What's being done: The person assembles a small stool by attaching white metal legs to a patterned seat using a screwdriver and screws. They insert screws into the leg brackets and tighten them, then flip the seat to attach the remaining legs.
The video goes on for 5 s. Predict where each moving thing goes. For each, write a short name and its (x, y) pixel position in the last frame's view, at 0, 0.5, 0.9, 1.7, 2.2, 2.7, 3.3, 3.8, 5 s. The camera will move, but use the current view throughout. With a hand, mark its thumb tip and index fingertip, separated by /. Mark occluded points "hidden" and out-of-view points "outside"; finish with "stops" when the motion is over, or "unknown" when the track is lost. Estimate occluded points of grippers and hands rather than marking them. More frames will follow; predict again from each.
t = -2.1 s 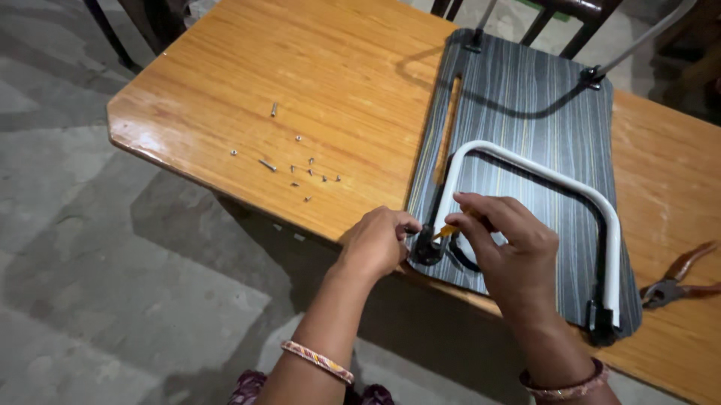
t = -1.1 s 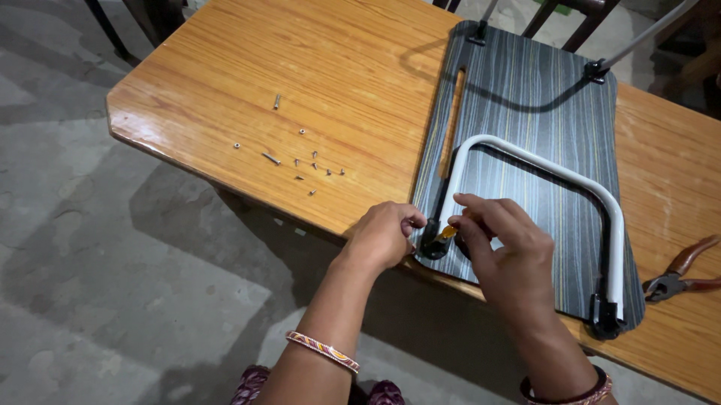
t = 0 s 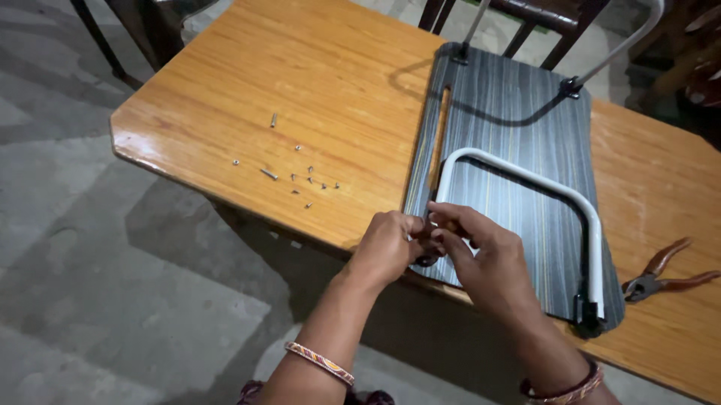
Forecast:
yellow-handled screwdriver: (436, 231) (447, 226) (448, 229) (453, 224) (444, 236) (450, 234) (443, 230) (448, 235) (440, 234)
left hand: (436, 240)/(438, 239) (442, 247)/(434, 235) (435, 237)/(451, 231) (440, 247)/(448, 238) (442, 250)/(436, 236) (447, 249)/(448, 235) (443, 249)/(432, 235) (441, 245)/(448, 234) (446, 248)/(445, 237)
right hand: (438, 234)/(434, 204) (442, 231)/(444, 217) (453, 236)/(444, 213) (447, 235)/(448, 210) (452, 240)/(443, 212) (452, 234)/(449, 213) (442, 238)/(438, 211) (452, 236)/(448, 210) (451, 238)/(431, 215)

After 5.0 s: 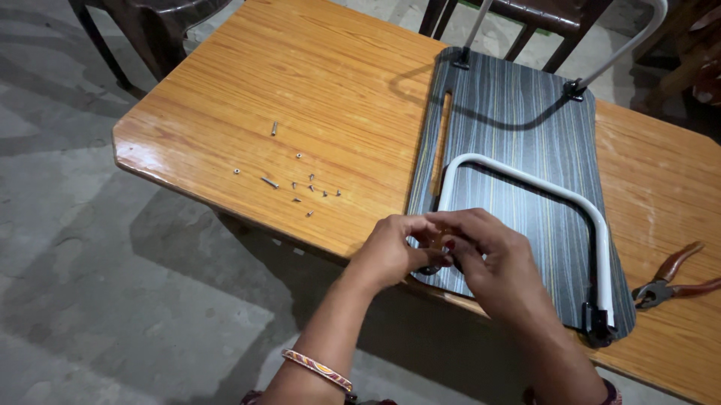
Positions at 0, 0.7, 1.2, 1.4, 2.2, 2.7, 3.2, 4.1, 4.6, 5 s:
yellow-handled screwdriver: (439, 239) (446, 230) (449, 234) (443, 240) (447, 233) (445, 237) (443, 232) (465, 246) (471, 257) (458, 270)
left hand: (446, 252)/(446, 241) (443, 251)/(447, 242) (446, 257)/(441, 242) (441, 262)/(441, 240) (447, 251)/(455, 242) (443, 255)/(446, 237) (448, 259)/(441, 235) (418, 268)/(414, 257) (417, 261)/(413, 258) (418, 259)/(416, 257)
right hand: (451, 242)/(431, 220) (452, 241)/(439, 208) (447, 240)/(449, 218) (454, 240)/(445, 217) (451, 242)/(433, 217) (451, 240)/(439, 211) (450, 240)/(440, 208) (486, 227)/(480, 207) (490, 213)/(477, 206) (482, 215)/(472, 212)

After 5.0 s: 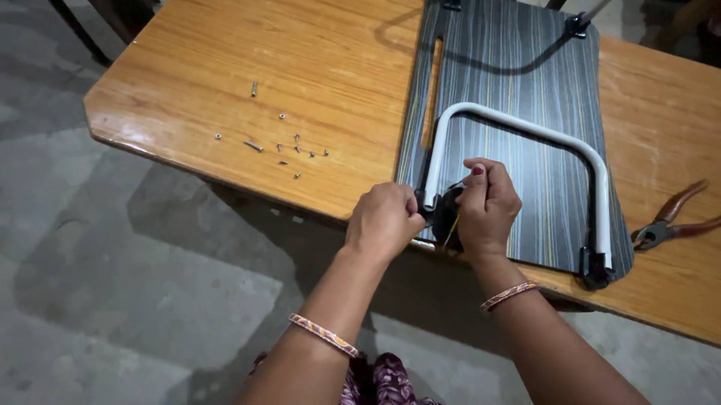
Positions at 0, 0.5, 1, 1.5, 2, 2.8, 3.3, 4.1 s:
white U-shaped metal leg with black brackets: (530, 127) (530, 127) (530, 127) (530, 127) (530, 127) (530, 127) (542, 124) outside
left hand: (411, 218)/(410, 216) (419, 215)/(406, 214) (414, 215)/(413, 207) (413, 214)/(402, 212) (346, 180)/(339, 183) (385, 173)/(374, 166) (427, 202)/(407, 182) (375, 102)/(363, 91)
right hand: (478, 168)/(468, 166) (479, 164)/(468, 166) (476, 165)/(464, 166) (474, 166)/(462, 167) (476, 168)/(464, 166) (517, 186)/(511, 188) (566, 238)/(598, 248) (564, 148)/(591, 158)

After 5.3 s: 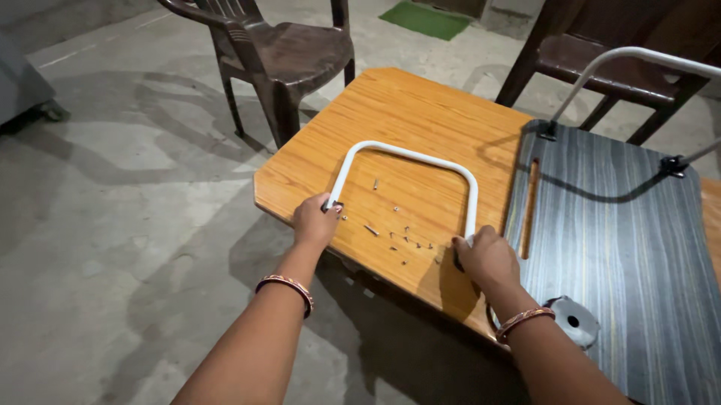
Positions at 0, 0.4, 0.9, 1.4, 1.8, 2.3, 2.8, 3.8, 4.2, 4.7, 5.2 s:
white U-shaped metal leg with black brackets: (419, 156) (404, 158) stops
dark striped seat board with one attached leg: (614, 253) (614, 253) (594, 250) (591, 251) (601, 267) (604, 257) (601, 252) (594, 236) (591, 218) (604, 211) (590, 213)
left hand: (338, 207)/(335, 207) (394, 218)/(385, 193) (555, 345)/(552, 297) (542, 340)/(548, 290) (516, 321)/(539, 280) (492, 252)/(514, 243) (480, 261)/(502, 240) (507, 224)/(507, 207) (523, 214)/(529, 199) (613, 294)/(618, 248) (605, 293)/(617, 249)
right hand: (456, 238)/(477, 243) (539, 269)/(557, 265) (672, 364)/(710, 364) (672, 385)/(694, 373) (639, 400)/outside (642, 371)/(656, 378) outside/(715, 378) (710, 271)/outside outside outside outside

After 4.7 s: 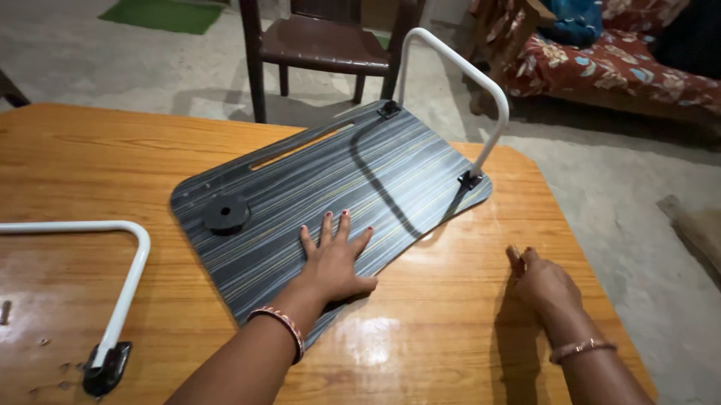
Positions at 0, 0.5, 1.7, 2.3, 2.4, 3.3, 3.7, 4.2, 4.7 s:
dark striped seat board with one attached leg: (332, 202) (334, 203) (337, 266) (334, 283) stops
red-handled pliers: (516, 264) (516, 264) (516, 264) (516, 264) (537, 278) (560, 331) (488, 312) (177, 271) (25, 303)
left hand: (372, 287)/(370, 230) (363, 290)/(368, 233) (288, 348)/(342, 286) (302, 370)/(339, 320) (304, 368)/(340, 320) (347, 353)/(351, 320) (386, 381)/(377, 343) (169, 331)/(150, 282) (5, 332)/(5, 301)
right hand: (514, 271)/(526, 261) (474, 133)/(478, 133) (570, 239)/(547, 279) (556, 354)/(559, 320) (563, 357)/(580, 325) (599, 372)/(595, 380) outside outside (227, 361)/(235, 361)

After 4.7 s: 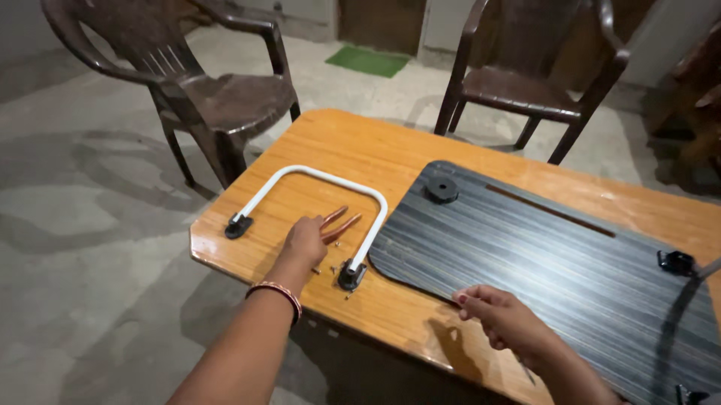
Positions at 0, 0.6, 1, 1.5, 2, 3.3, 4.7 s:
yellow-handled screwdriver: (526, 371) outside hidden hidden hidden hidden outside
red-handled pliers: (327, 231) (324, 247) stops
orange wooden table: (479, 253) (479, 253) (479, 253) (486, 267) (480, 266) (481, 252) (481, 252)
left hand: (320, 243)/(321, 226) (373, 252)/(372, 241) (419, 318)/(413, 339) (395, 312)/(389, 310) (389, 317)/(379, 319) (560, 357)/(535, 308) outside/(693, 388)
right hand: (461, 297)/(457, 303) (514, 339)/(501, 347) (592, 380)/(567, 402) (598, 401)/outside (590, 404)/outside outside outside

